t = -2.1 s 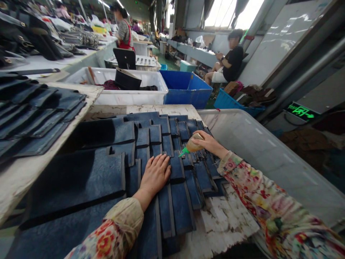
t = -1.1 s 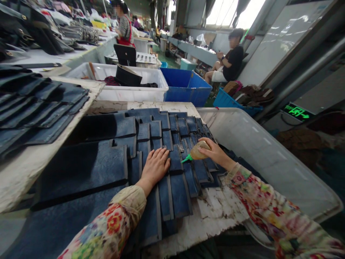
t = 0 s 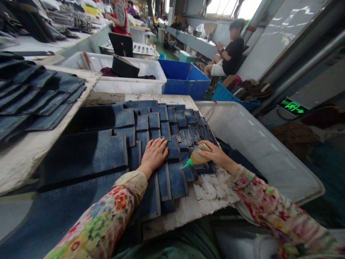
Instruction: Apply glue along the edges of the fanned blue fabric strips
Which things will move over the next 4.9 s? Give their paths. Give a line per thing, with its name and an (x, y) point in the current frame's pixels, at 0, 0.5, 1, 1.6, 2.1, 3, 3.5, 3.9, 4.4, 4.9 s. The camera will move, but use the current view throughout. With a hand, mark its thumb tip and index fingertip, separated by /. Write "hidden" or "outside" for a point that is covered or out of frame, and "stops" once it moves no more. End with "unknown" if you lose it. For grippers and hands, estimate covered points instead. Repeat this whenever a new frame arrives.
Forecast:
glue squeeze bottle with green nozzle: (199, 155) (205, 171) (205, 173) (201, 162) (197, 156) (194, 141) (188, 131) (190, 134) (184, 130) (182, 120)
right hand: (199, 152)/(198, 145) (206, 169)/(202, 158) (207, 175)/(204, 161) (204, 164)/(202, 151) (199, 158)/(198, 146) (194, 142)/(196, 132) (188, 131)/(190, 122) (188, 129)/(190, 124) (184, 129)/(186, 121) (180, 120)/(183, 112)

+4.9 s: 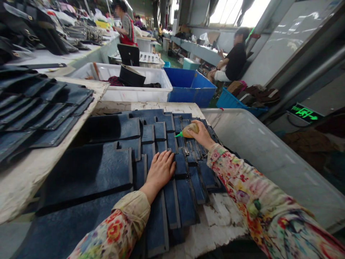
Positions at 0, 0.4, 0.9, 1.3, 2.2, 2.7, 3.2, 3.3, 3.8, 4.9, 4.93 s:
glue squeeze bottle with green nozzle: (190, 131) (190, 131) (188, 125) (186, 121) (184, 113) (183, 113) (183, 118) (184, 119) (185, 121) (188, 138) (188, 137)
right hand: (189, 131)/(191, 123) (189, 131)/(191, 123) (187, 126)/(190, 118) (185, 121)/(188, 113) (182, 111)/(186, 106) (181, 110)/(185, 106) (181, 113)/(185, 112) (181, 115)/(184, 113) (183, 116)/(186, 115) (186, 134)/(187, 130) (186, 134)/(187, 130)

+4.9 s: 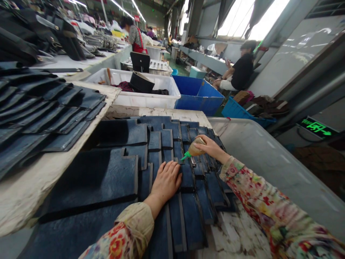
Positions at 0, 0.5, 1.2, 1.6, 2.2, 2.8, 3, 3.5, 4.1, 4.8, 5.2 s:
glue squeeze bottle with green nozzle: (196, 147) (198, 150) (197, 159) (199, 170) (201, 178) (204, 189) (203, 188) (211, 218) (211, 231) (209, 219) (203, 196)
left hand: (181, 174)/(182, 167) (181, 176)/(182, 169) (162, 185)/(162, 170) stops
right hand: (195, 144)/(195, 140) (199, 145)/(198, 143) (196, 154)/(195, 150) (199, 168)/(199, 157) (202, 177)/(202, 165) (202, 185)/(202, 174) (204, 186)/(203, 175) (212, 218)/(207, 196) (214, 236)/(208, 209) (210, 220)/(207, 199) (203, 199)/(203, 182)

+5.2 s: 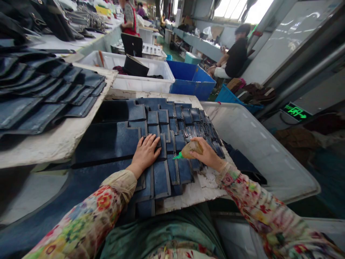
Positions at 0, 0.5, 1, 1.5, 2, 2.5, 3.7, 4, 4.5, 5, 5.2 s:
glue squeeze bottle with green nozzle: (191, 150) (189, 141) (187, 130) (186, 127) (186, 132) (183, 125) (180, 117) (178, 112) (176, 107) stops
right hand: (190, 151)/(190, 141) (189, 144)/(190, 134) (186, 130)/(189, 122) (185, 123)/(188, 121) (186, 129)/(188, 124) (182, 124)/(185, 117) (180, 116)/(182, 110) (178, 112)/(181, 106) (175, 105)/(179, 100) (174, 101)/(178, 100) (175, 102)/(178, 102)

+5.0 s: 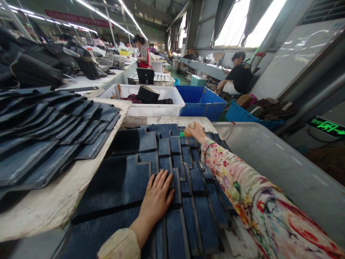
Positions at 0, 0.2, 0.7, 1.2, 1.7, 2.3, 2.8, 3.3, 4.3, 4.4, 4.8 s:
glue squeeze bottle with green nozzle: (189, 131) (190, 134) (189, 132) (190, 134) (193, 143) (193, 147) (197, 157) (200, 164) (197, 175) (197, 173) (199, 185)
right hand: (187, 128)/(191, 125) (188, 128)/(191, 128) (186, 128)/(190, 128) (189, 130)/(193, 130) (191, 138)/(193, 138) (192, 143)/(194, 141) (195, 153)/(196, 150) (199, 162)/(198, 154) (195, 170)/(196, 162) (196, 170)/(197, 161) (196, 181)/(197, 171)

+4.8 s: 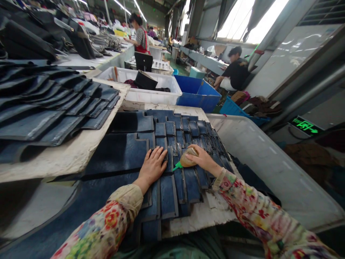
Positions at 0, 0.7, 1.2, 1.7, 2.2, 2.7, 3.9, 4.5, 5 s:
glue squeeze bottle with green nozzle: (188, 158) (191, 163) (192, 170) (196, 186) (196, 194) (194, 190) (188, 155) (185, 141) (186, 138)
right hand: (186, 154)/(188, 148) (189, 158)/(190, 154) (190, 165)/(190, 160) (194, 184)/(191, 172) (196, 194)/(192, 179) (194, 190)/(190, 174) (187, 156)/(188, 146) (185, 141)/(187, 133) (186, 137)/(190, 130)

